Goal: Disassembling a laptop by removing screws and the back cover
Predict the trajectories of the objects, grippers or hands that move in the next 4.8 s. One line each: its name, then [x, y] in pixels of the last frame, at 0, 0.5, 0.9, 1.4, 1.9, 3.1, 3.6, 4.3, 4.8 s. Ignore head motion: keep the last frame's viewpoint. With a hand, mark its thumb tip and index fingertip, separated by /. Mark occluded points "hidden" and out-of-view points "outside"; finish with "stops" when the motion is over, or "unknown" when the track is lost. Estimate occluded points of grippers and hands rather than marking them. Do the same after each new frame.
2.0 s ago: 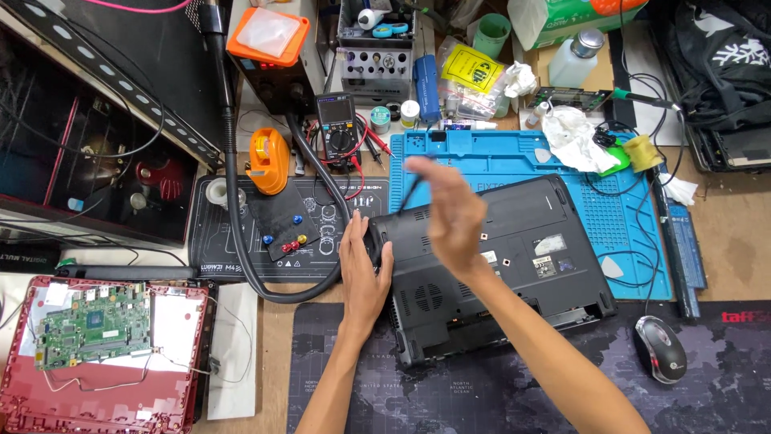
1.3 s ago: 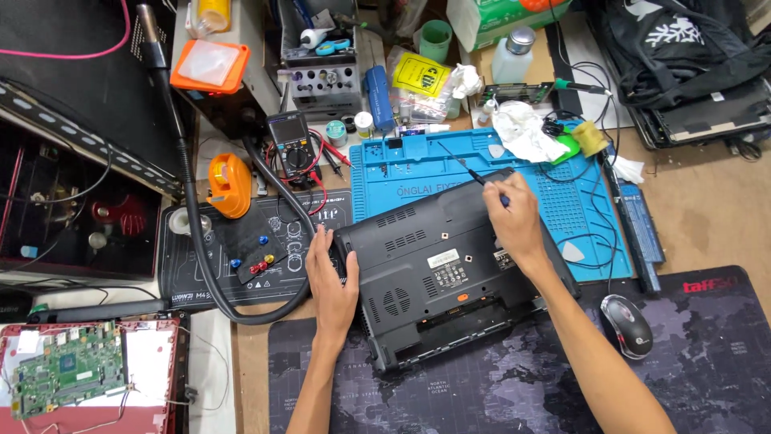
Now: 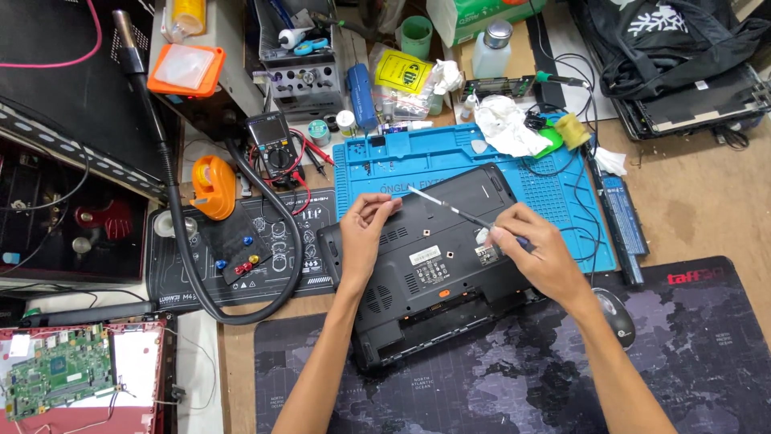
dark blue precision screwdriver: [476, 221] [521, 195] [506, 182] [490, 183] [481, 185] [438, 206] [433, 208] [439, 209] [439, 212]
left hand: [392, 202]/[391, 196] [405, 213]/[395, 221] [396, 218]/[389, 223] [394, 209]/[387, 206] [394, 212]/[399, 212] [407, 219]/[405, 220] [406, 218]/[412, 200] [408, 222]/[420, 207] [407, 222]/[420, 207]
right hand: [491, 229]/[492, 249] [518, 200]/[518, 186] [538, 170]/[537, 160] [516, 175]/[523, 160] [502, 182]/[517, 166] [444, 205]/[452, 187] [435, 205]/[442, 191] [441, 204]/[449, 193] [430, 209]/[452, 197]

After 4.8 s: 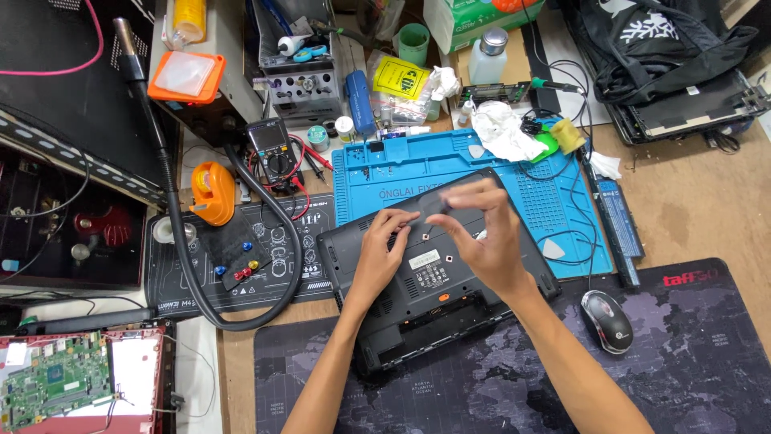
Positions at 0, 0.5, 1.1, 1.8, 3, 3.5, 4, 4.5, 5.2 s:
dark blue precision screwdriver: [438, 217] [435, 217] [422, 215] [422, 247] [246, 89] [237, 84] [245, 83] hidden hidden
left hand: [406, 227]/[419, 212] [407, 228]/[420, 214] [418, 238]/[424, 224] [394, 273]/[417, 253] [320, 195]/[321, 177] [308, 190]/[320, 179] [309, 190]/[321, 180] [315, 193]/[321, 178] [316, 195]/[322, 180]
right hand: [430, 214]/[451, 202] [427, 217]/[443, 207] [424, 207]/[421, 200] [421, 249]/[419, 249] [249, 97]/[244, 91] [243, 95]/[236, 93] [251, 93]/[244, 90] [339, 96]/[322, 90] [374, 145]/[380, 143]

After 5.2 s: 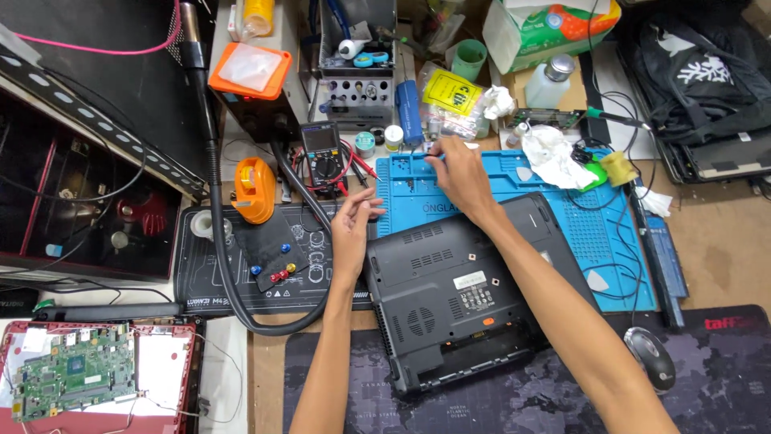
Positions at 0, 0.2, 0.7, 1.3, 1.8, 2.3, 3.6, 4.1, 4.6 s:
black laptop: [482, 293] [482, 293] [478, 289] [475, 289] [487, 271] [512, 258] [548, 274] stops
left hand: [367, 203]/[374, 188] [366, 207]/[376, 194] [372, 261]/[372, 242] [371, 265]/[345, 251] [393, 241]/[384, 225] [394, 250]/[381, 225] [397, 296]/[386, 261] [397, 296]/[381, 256] [395, 298]/[390, 285]
right hand: [427, 158]/[434, 156] [484, 183]/[485, 183] [551, 228]/[549, 236] [568, 222]/[560, 235] [613, 231]/[616, 235] [663, 264]/[667, 264] [418, 291]/[411, 281] [419, 293]/[410, 289] [439, 292]/[410, 284]

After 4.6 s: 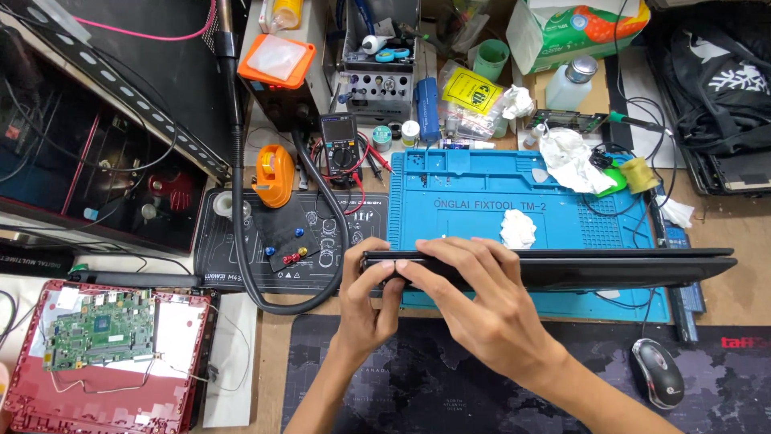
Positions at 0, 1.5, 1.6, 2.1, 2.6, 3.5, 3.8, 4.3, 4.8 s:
black laptop: [548, 268] [497, 220] [486, 228] [470, 252] [473, 247] [473, 246] [477, 244] [477, 244] [493, 248]
long black laptop battery with blue label: [684, 295] [684, 295] [684, 295] [684, 295] [684, 295] [684, 295] [705, 255] [732, 284] [704, 289]
left hand: [393, 280]/[389, 266] [398, 233]/[375, 216] [392, 228]/[373, 215] [385, 237]/[368, 236] [390, 234]/[370, 220] [537, 266]/[538, 233] [574, 268]/[578, 233] [572, 266]/[577, 233] [584, 263]/[590, 245]
right hand: [434, 275]/[406, 265] [600, 230]/[621, 213] [590, 231]/[607, 218] [555, 245]/[572, 243] [559, 240]/[583, 227] [660, 268]/[668, 256] [659, 270]/[695, 249] [732, 276]/[714, 266] [704, 285]/[673, 276]

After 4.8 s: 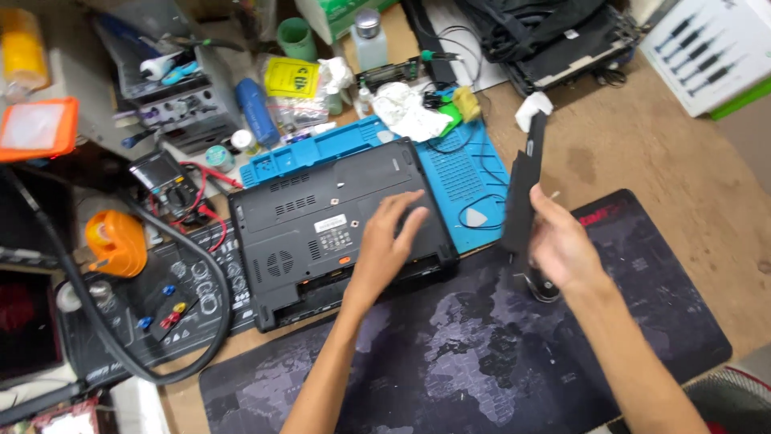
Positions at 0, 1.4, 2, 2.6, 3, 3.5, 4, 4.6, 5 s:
black laptop: [341, 231] [331, 235] [334, 233] [339, 231] [340, 230] [338, 231] [335, 230] [330, 234] [325, 209]
long black laptop battery with blue label: [524, 193] [337, 283] [344, 287] [350, 286] [349, 285] [345, 286] [342, 283] [339, 288] [328, 236]
left hand: [424, 212]/[427, 191] [334, 302]/[325, 263] [340, 304]/[333, 271] [346, 306]/[331, 272] [347, 301]/[324, 271] [346, 300]/[325, 273] [343, 301]/[327, 279] [334, 308]/[321, 283] [310, 267]/[292, 242]
right hand: [536, 185]/[515, 187] [366, 287]/[348, 256] [370, 291]/[357, 263] [372, 297]/[360, 264] [370, 293]/[361, 258] [366, 293]/[360, 262] [366, 292]/[359, 265] [378, 294]/[368, 267] [435, 212]/[440, 169]

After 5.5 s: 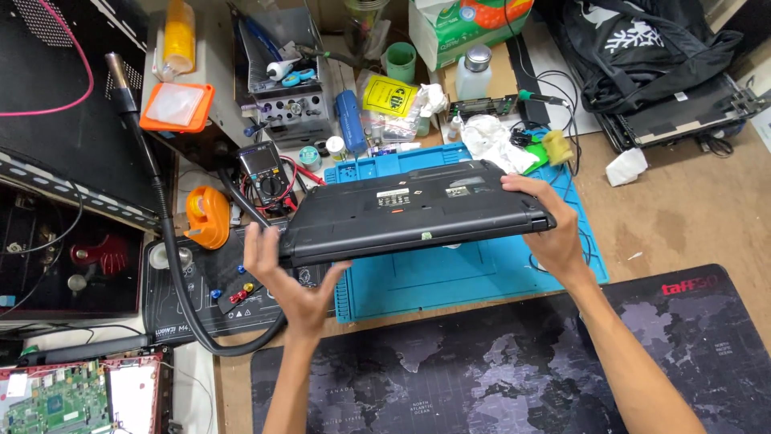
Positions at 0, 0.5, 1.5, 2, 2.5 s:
black laptop: [412, 212] [414, 221] [572, 263] [742, 313] [768, 289]
long black laptop battery with blue label: [419, 228] [417, 243] [556, 322] [706, 334] [711, 296]
left hand: [346, 261]/[271, 229] [303, 237]/[298, 208] [441, 218]/[420, 203] [648, 204]/[627, 212] [670, 178]/[647, 183]
right hand: [505, 200]/[502, 190] [512, 212]/[504, 200] [701, 359]/[724, 343] outside [747, 411]/outside

